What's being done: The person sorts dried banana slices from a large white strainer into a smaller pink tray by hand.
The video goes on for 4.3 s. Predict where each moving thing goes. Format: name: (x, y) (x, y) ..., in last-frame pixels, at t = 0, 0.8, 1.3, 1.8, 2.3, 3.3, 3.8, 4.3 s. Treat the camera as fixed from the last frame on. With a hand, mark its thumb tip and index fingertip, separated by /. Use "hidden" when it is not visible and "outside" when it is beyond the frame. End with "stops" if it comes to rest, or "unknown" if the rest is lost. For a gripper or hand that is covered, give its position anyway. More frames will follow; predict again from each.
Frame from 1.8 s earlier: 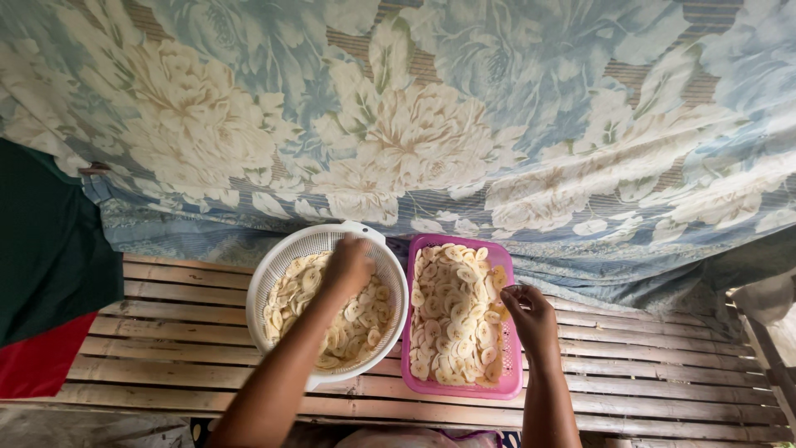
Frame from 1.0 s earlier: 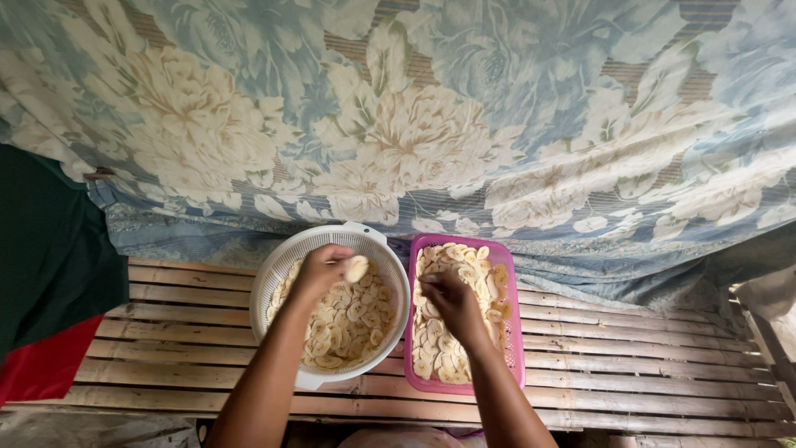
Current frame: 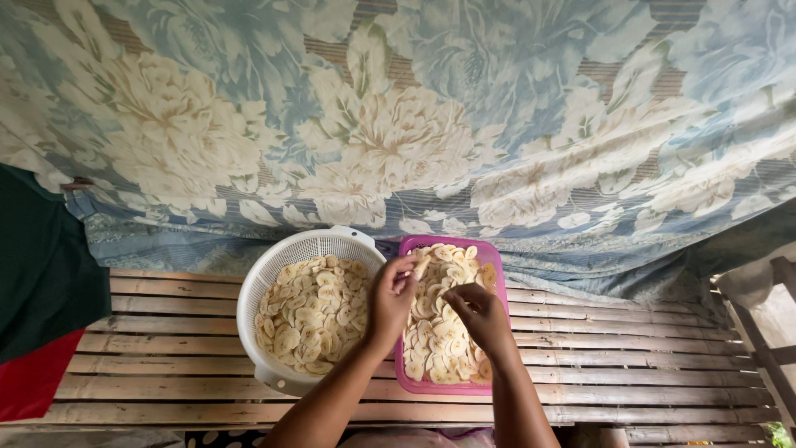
small stack of banana slices: (420, 266) (425, 275) (452, 297) (486, 300) (476, 302) hidden hidden hidden
small stack of banana slices: hidden hidden hidden hidden hidden (299, 265) (391, 274) (408, 278)
left hand: (417, 277)/(415, 261) (417, 275)/(418, 263) (445, 303)/(445, 294) (447, 307)/(443, 301) (371, 292)/(391, 272) (298, 277)/(298, 265) (388, 283)/(385, 256) (401, 288)/(400, 276)
right hand: (448, 297)/(447, 293) (473, 296)/(465, 298) (469, 290)/(463, 290) (503, 298)/(498, 302) (478, 310)/(475, 297) (460, 286)/(458, 275) (397, 284)/(395, 272) (414, 281)/(411, 281)

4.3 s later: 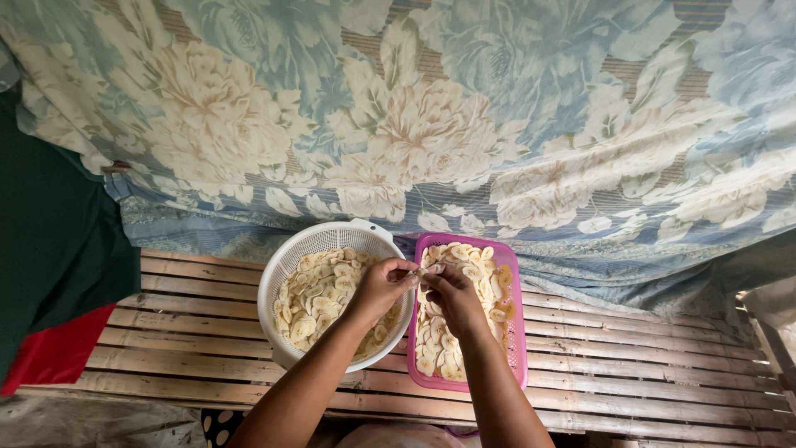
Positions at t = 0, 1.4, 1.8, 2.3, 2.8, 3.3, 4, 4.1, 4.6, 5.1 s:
small stack of banana slices: (425, 271) (473, 288) hidden hidden hidden hidden hidden hidden hidden hidden
handful of banana slices: hidden hidden hidden hidden hidden hidden (340, 332) (342, 334) (343, 279) (418, 263)
left hand: (417, 280)/(418, 269) (460, 284)/(465, 265) (316, 295)/(330, 274) (315, 274)/(315, 275) (407, 299)/(413, 284) (330, 342)/(336, 308) (328, 356)/(341, 325) (328, 355)/(348, 328) (339, 272)/(350, 262) (404, 265)/(417, 256)
right hand: (431, 274)/(428, 275) (480, 292)/(480, 289) (496, 290)/(493, 294) (480, 292)/(477, 294) (450, 293)/(444, 286) (469, 308)/(466, 301) (462, 312)/(460, 305) (461, 312)/(459, 306) (431, 307)/(429, 300) (415, 288)/(418, 277)

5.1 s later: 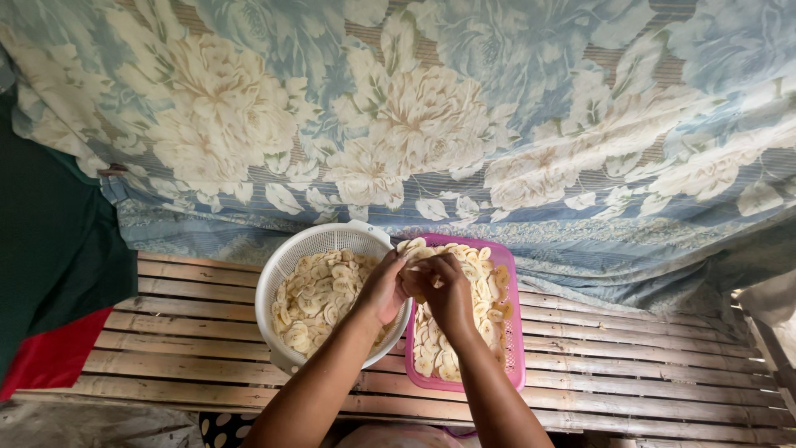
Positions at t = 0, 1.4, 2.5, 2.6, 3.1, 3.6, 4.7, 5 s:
handful of banana slices: (417, 254) (440, 277) (436, 267) (436, 266) (433, 259) (449, 262) (438, 248) (443, 250)
left hand: (403, 256)/(415, 248) (431, 282)/(433, 261) (440, 279)/(433, 260) (441, 282)/(432, 258) (435, 270)/(434, 248) (446, 276)/(447, 253) (440, 262)/(439, 248) (446, 265)/(442, 251)
right hand: (414, 276)/(417, 265) (459, 283)/(462, 272) (455, 287)/(453, 274) (453, 289)/(448, 274) (489, 277)/(485, 273) (489, 281)/(488, 279) (473, 277)/(474, 270) (450, 260)/(462, 249)

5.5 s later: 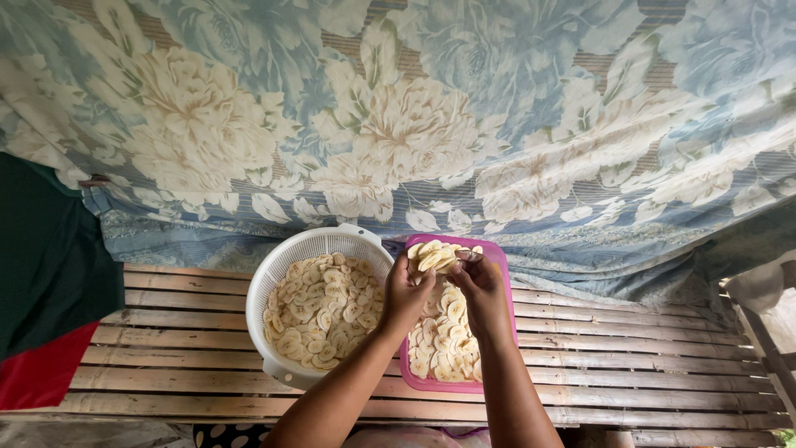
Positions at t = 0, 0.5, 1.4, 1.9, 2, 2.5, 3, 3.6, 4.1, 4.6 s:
handful of banana slices: (433, 256) (419, 247) (424, 249) (429, 255) (428, 256) (432, 238) (431, 245) (445, 255) (437, 258) (443, 260)
left hand: (434, 272)/(430, 254) (421, 254)/(414, 230) (428, 259)/(421, 241) (432, 265)/(422, 241) (425, 260)/(417, 237) (436, 248)/(431, 228) (429, 248)/(423, 229) (450, 270)/(447, 253) (430, 253)/(427, 231) (442, 262)/(447, 250)
right hand: (455, 267)/(456, 255) (479, 275)/(477, 273) (470, 286)/(472, 274) (453, 265)/(455, 258) (458, 268)/(461, 260) (450, 258)/(456, 251) (456, 265)/(461, 254) (467, 256)/(468, 249) (482, 299)/(485, 295) (455, 271)/(463, 256)

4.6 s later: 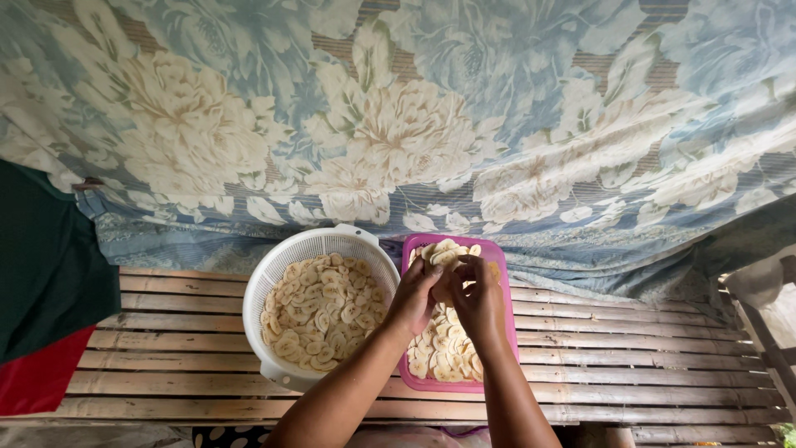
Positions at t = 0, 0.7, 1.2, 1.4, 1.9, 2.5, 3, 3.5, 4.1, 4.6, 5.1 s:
handful of banana slices: (440, 264) (442, 268) (449, 273) (447, 279) (448, 280) (451, 278) (450, 282) (450, 282) (437, 283) (442, 279) (445, 277)
left hand: (438, 266)/(443, 253) (438, 267)/(441, 254) (446, 278)/(449, 270) (437, 275)/(446, 261) (443, 270)/(447, 266) (451, 293)/(448, 271) (449, 277)/(448, 271) (446, 278)/(452, 273) (434, 268)/(440, 262) (437, 273)/(442, 270) (444, 282)/(446, 274)
right hand: (451, 275)/(460, 260) (478, 305)/(484, 290) (461, 283)/(463, 276) (459, 292)/(461, 284) (481, 292)/(477, 286) (477, 283)/(478, 277) (460, 291)/(464, 281) (458, 298)/(462, 289) (476, 306)/(478, 302) (455, 282)/(455, 273) (460, 288)/(462, 280)

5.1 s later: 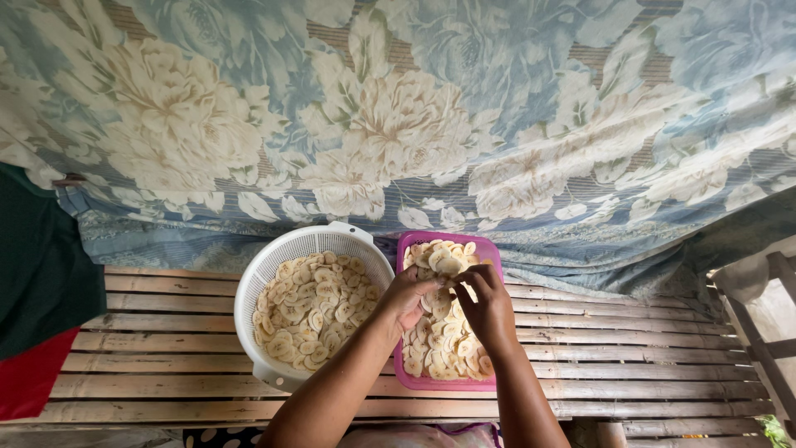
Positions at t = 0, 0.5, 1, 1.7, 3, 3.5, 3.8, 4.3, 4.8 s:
left hand: (440, 278)/(442, 271) (433, 269)/(430, 262) (426, 263)/(431, 258) (439, 273)/(443, 267) (439, 266)/(440, 264) (444, 267)/(457, 263) (439, 277)/(451, 270) (434, 266)/(444, 258) (440, 277)/(448, 255)
right hand: (457, 285)/(458, 277) (483, 303)/(476, 289) (453, 294)/(454, 291) (454, 283)/(450, 270) (467, 263)/(468, 257) (474, 269)/(473, 266) (474, 272)/(476, 267) (473, 273)/(474, 271) (471, 276)/(470, 273)

